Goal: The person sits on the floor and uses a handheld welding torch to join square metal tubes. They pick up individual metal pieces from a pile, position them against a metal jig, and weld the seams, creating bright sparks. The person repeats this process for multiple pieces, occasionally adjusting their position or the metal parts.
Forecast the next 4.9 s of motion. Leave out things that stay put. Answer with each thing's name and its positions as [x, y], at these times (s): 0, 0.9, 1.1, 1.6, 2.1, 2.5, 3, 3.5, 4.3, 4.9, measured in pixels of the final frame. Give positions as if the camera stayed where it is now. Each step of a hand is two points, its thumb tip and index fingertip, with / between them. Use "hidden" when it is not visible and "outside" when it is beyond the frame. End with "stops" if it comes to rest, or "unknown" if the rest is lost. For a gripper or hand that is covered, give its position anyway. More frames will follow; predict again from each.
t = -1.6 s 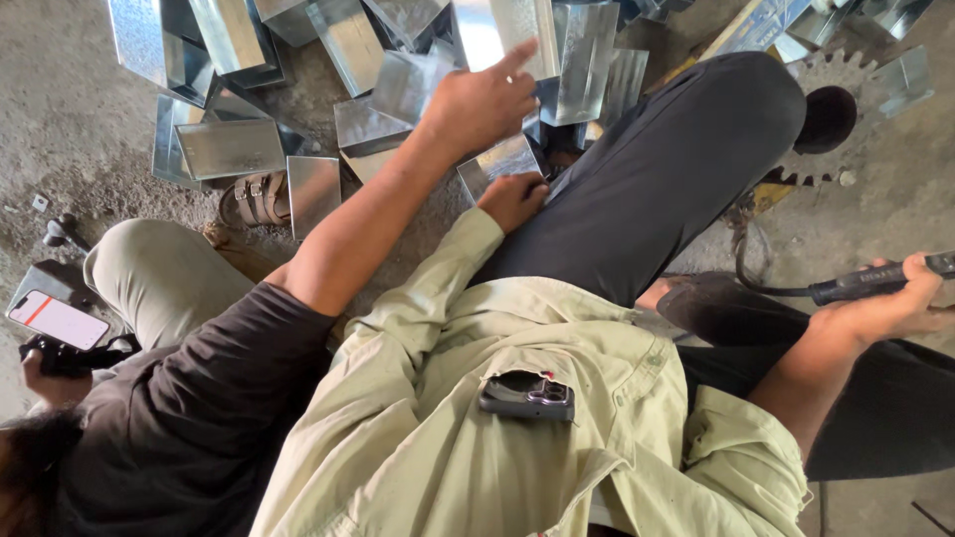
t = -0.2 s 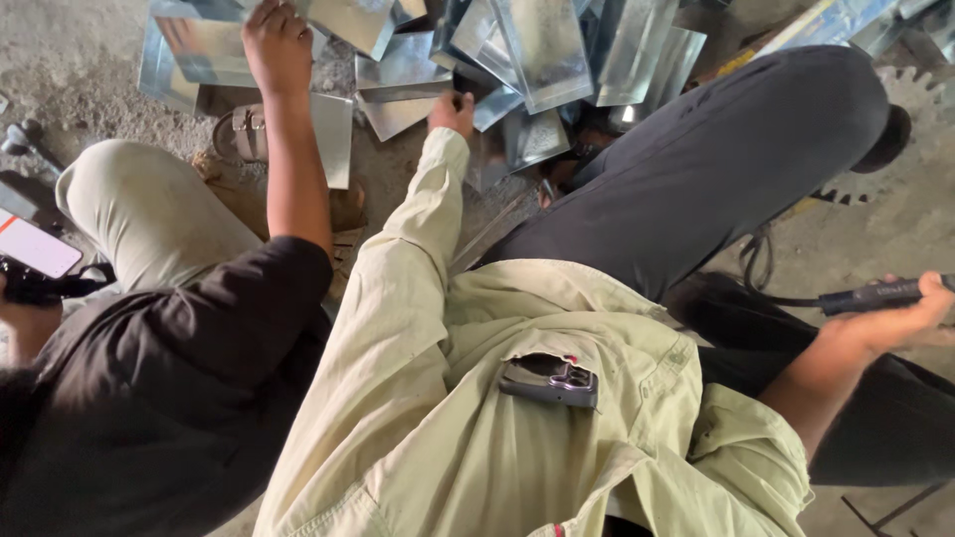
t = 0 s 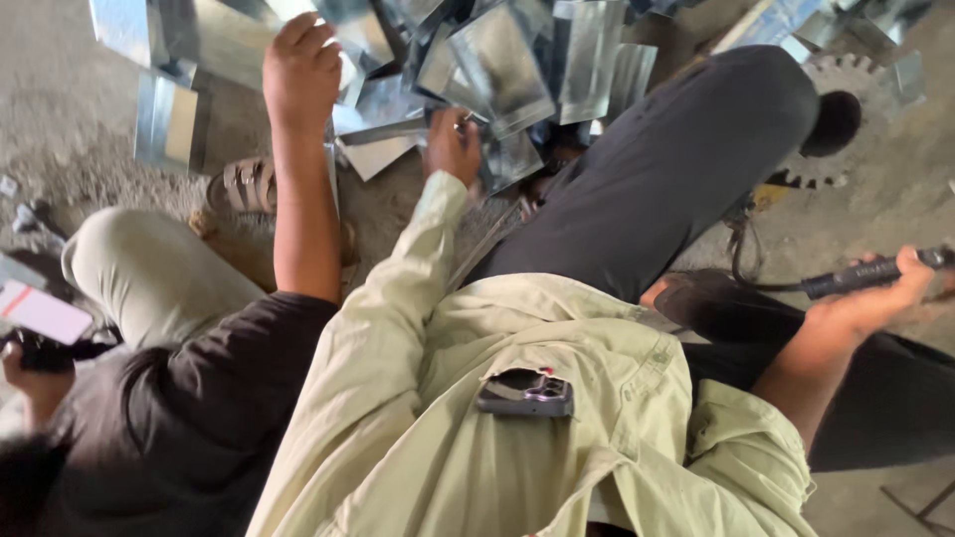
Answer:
black welding electrode holder: [868, 274] [865, 286] [857, 281] [860, 302] [866, 273] [896, 268] [894, 257] [896, 260] [891, 261] [906, 269]
open galvanized metal box: hidden hidden [538, 47] [825, 55] [852, 164] [848, 145] [877, 156] [888, 164] stops
left hand: [473, 128]/[467, 119] [542, 50]/outside [530, 63]/[509, 47] [745, 40]/[770, 2] [824, 174]/[871, 125] [801, 158]/[875, 113] [872, 120]/[906, 83] [887, 99]/[915, 88] [875, 78]/[910, 81] [882, 77]/[925, 78]
right hand: [916, 260]/[947, 254] [870, 284]/[922, 284] [871, 278]/[914, 279] [930, 323]/[881, 286] [858, 257]/[901, 276] [857, 250]/[925, 275] [852, 240]/[926, 260] [853, 244]/[924, 264] [850, 247]/[916, 266] [865, 251]/[929, 276]

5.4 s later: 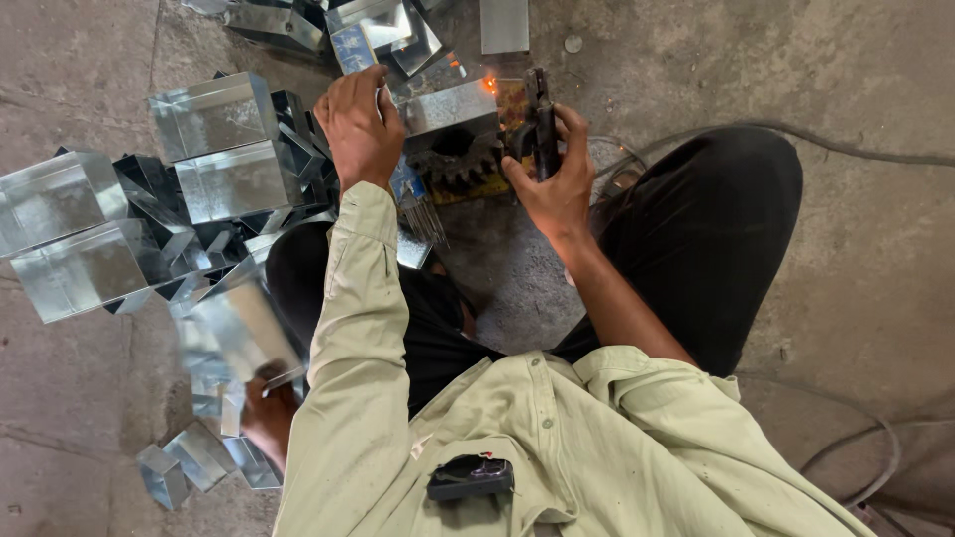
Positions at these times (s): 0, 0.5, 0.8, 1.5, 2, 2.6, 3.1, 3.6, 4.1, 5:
black welding electrode holder: [542, 127] [539, 126] [539, 127] [541, 125] [542, 128] [556, 118] [552, 122] [535, 132] [529, 149] [545, 154]
open galvanized metal box: [445, 109] [445, 109] [445, 109] [445, 109] [445, 109] [445, 109] [390, 77] [424, 102] stops
left hand: [383, 94]/[383, 72] [382, 95]/[384, 74] [383, 98]/[384, 73] [384, 92]/[386, 73] [386, 93]/[389, 73] [391, 81]/[381, 61] [421, 85]/[410, 94] [424, 107]/[430, 106] [420, 100]/[421, 113] [380, 89]/[378, 113]
right hand: [507, 160]/[554, 107] [507, 160]/[553, 108] [507, 160]/[553, 107] [507, 158]/[553, 106] [509, 159]/[550, 108] [518, 147]/[570, 102] [517, 152]/[570, 104] [504, 165]/[549, 111] [507, 176]/[547, 132] [516, 186]/[560, 140]

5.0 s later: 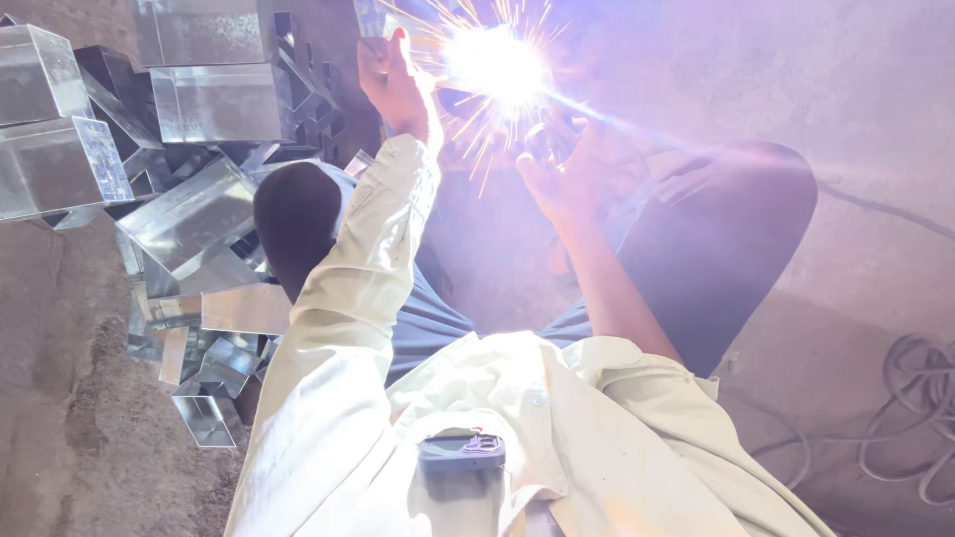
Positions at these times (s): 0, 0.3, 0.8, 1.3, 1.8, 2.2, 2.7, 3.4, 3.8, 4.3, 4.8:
black welding electrode holder: [558, 131] [554, 117] [566, 103] [565, 108] [565, 105] [566, 103] [568, 97] [582, 96] [579, 95] [572, 99] [567, 99]
open galvanized metal box: [445, 52] [443, 54] [442, 48] [431, 43] [458, 80] [468, 73] [473, 75] [473, 75] [466, 51] [452, 35] [455, 37]
left hand: [396, 29]/[390, 56] [393, 31]/[391, 55] [424, 46]/[429, 54] [452, 91]/[455, 77] [463, 69]/[477, 57] [447, 39]/[460, 15] [432, 24]/[443, 1] [426, 10]/outside [477, 76]/[444, 38] [447, 44]/[448, 48] [436, 46]/[445, 73]
right hand: [524, 159]/[575, 119] [527, 151]/[575, 105] [535, 137]/[588, 97] [534, 139]/[587, 97] [530, 135]/[587, 94] [534, 132]/[590, 93] [537, 136]/[584, 98] [552, 124]/[605, 91] [545, 126]/[601, 90] [541, 129]/[596, 88] [533, 129]/[586, 87]

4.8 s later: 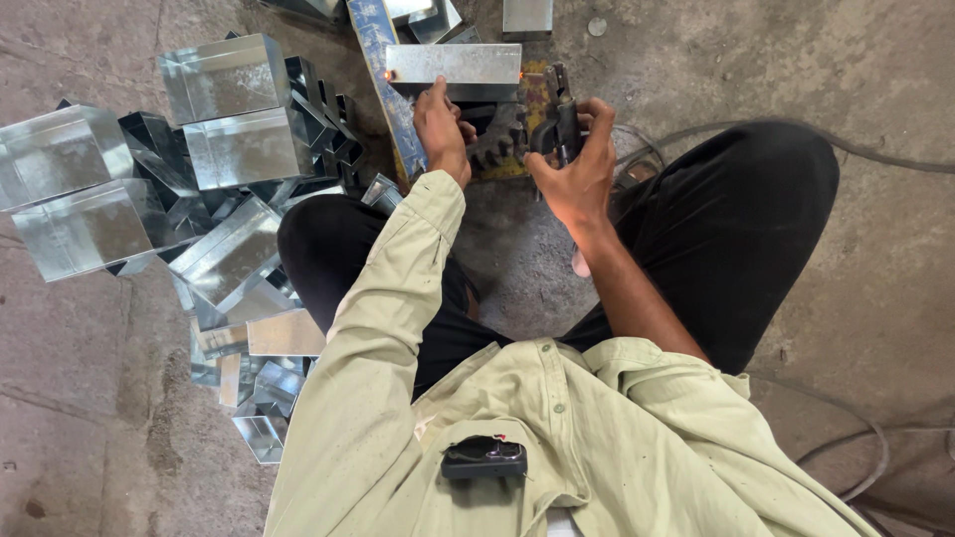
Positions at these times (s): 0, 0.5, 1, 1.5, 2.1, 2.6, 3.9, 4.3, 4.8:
black welding electrode holder: [564, 119] [563, 117] [574, 117] [596, 106] [586, 118] [578, 113] [589, 136] stops
open galvanized metal box: [454, 69] [456, 68] [458, 68] [457, 68] [453, 91] [447, 76] [395, 95] [396, 105] outside
left hand: [436, 79]/[447, 103] [425, 77]/[441, 107] [417, 80]/[438, 109] [387, 81]/[412, 98] [459, 85]/[466, 90] [449, 80]/[449, 75] [384, 83]/[364, 72] [396, 93]/[367, 97] outside
right hand: [534, 151]/[582, 106] [535, 154]/[584, 104] [540, 145]/[589, 105] [562, 131]/[616, 98] [556, 144]/[607, 109] [549, 132]/[601, 100] [558, 152]/[611, 120] stops

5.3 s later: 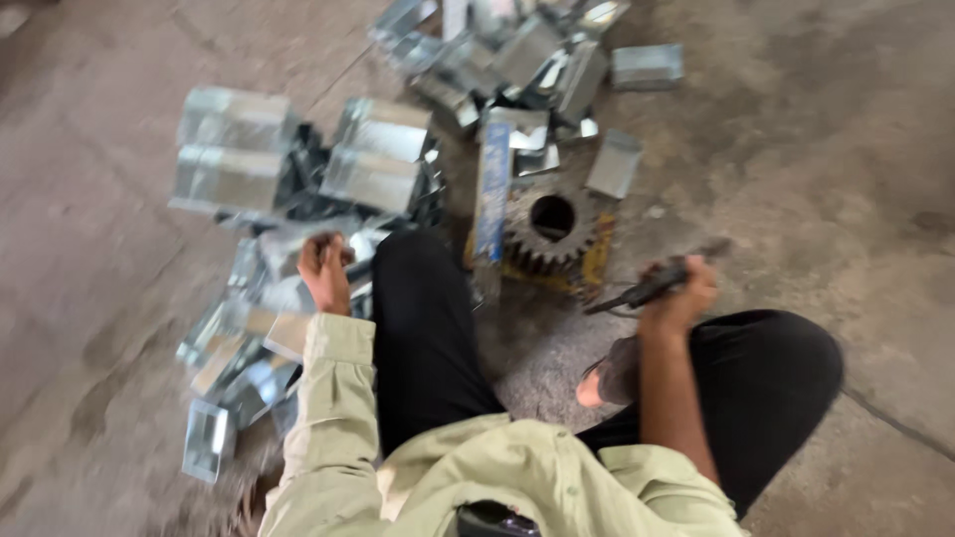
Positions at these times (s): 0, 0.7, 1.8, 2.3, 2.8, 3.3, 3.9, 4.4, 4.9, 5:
black welding electrode holder: [667, 277] [636, 272] [664, 241] [658, 237] [650, 239] [657, 235] [653, 236] [661, 234] [669, 232] [669, 230]
open galvanized metal box: [298, 251] [298, 251] [587, 177] [606, 183] [635, 175] [635, 175] [635, 175] [635, 175] [615, 184] [617, 170]
left hand: [336, 235]/[336, 235] [351, 277]/[341, 266] [565, 200]/[570, 153] [569, 208]/[589, 166] [565, 136]/[562, 121] [560, 122]/[558, 116] [561, 126]/[560, 121] [556, 126]/[557, 118] [584, 204]/[583, 169] [587, 191]/[571, 166]
right hand: [693, 259]/[693, 259] [634, 250]/[635, 263] [644, 245]/[671, 234] [620, 251]/[678, 229] [614, 249]/[674, 223] [617, 250]/[676, 225] [614, 252]/[670, 226] [621, 250]/[676, 227] [627, 245]/[692, 224] [625, 246]/[692, 225]

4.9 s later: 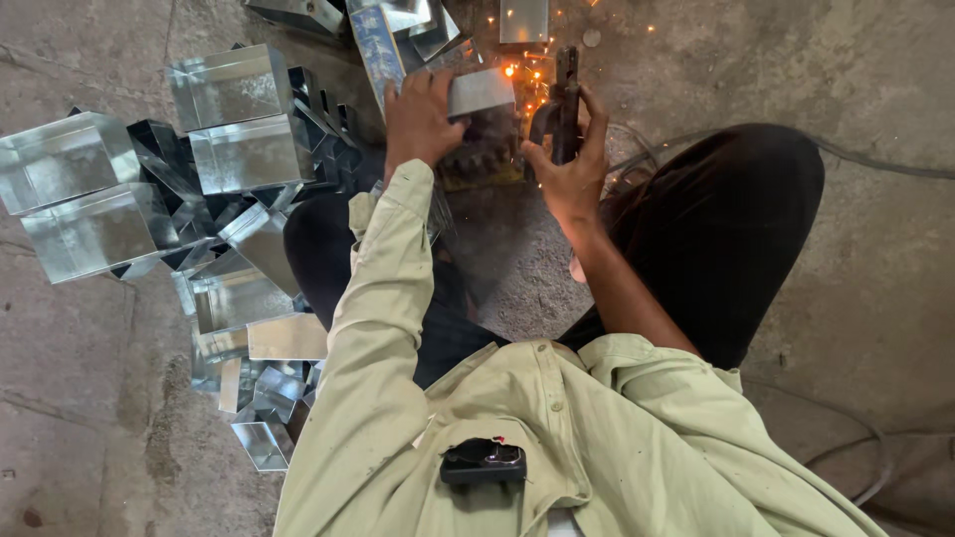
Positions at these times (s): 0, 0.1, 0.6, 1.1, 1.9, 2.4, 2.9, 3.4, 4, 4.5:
black welding electrode holder: [564, 107] [563, 104] [545, 124] [538, 130] [555, 115] [557, 115] [558, 114] [556, 121] [551, 126] [563, 113]
open galvanized metal box: [463, 95] [458, 75] [428, 85] [432, 84] [438, 79] [445, 98] [466, 90] [468, 108] stops
left hand: [468, 114]/[446, 74] [464, 96]/[433, 77] [433, 86]/[434, 81] [418, 92]/[415, 104] [414, 95]/[415, 103] [446, 76]/[456, 76] [448, 97]/[460, 80] [428, 80]/[440, 53] [402, 63]/[407, 40] [392, 56]/[391, 30]
right hand: [527, 144]/[583, 86] [527, 145]/[584, 85] [522, 160]/[561, 99] [517, 164]/[548, 105] [529, 156]/[562, 104] [529, 153]/[572, 95] [529, 151]/[574, 96] [530, 157]/[569, 101] [529, 160]/[560, 106] [540, 152]/[582, 107]

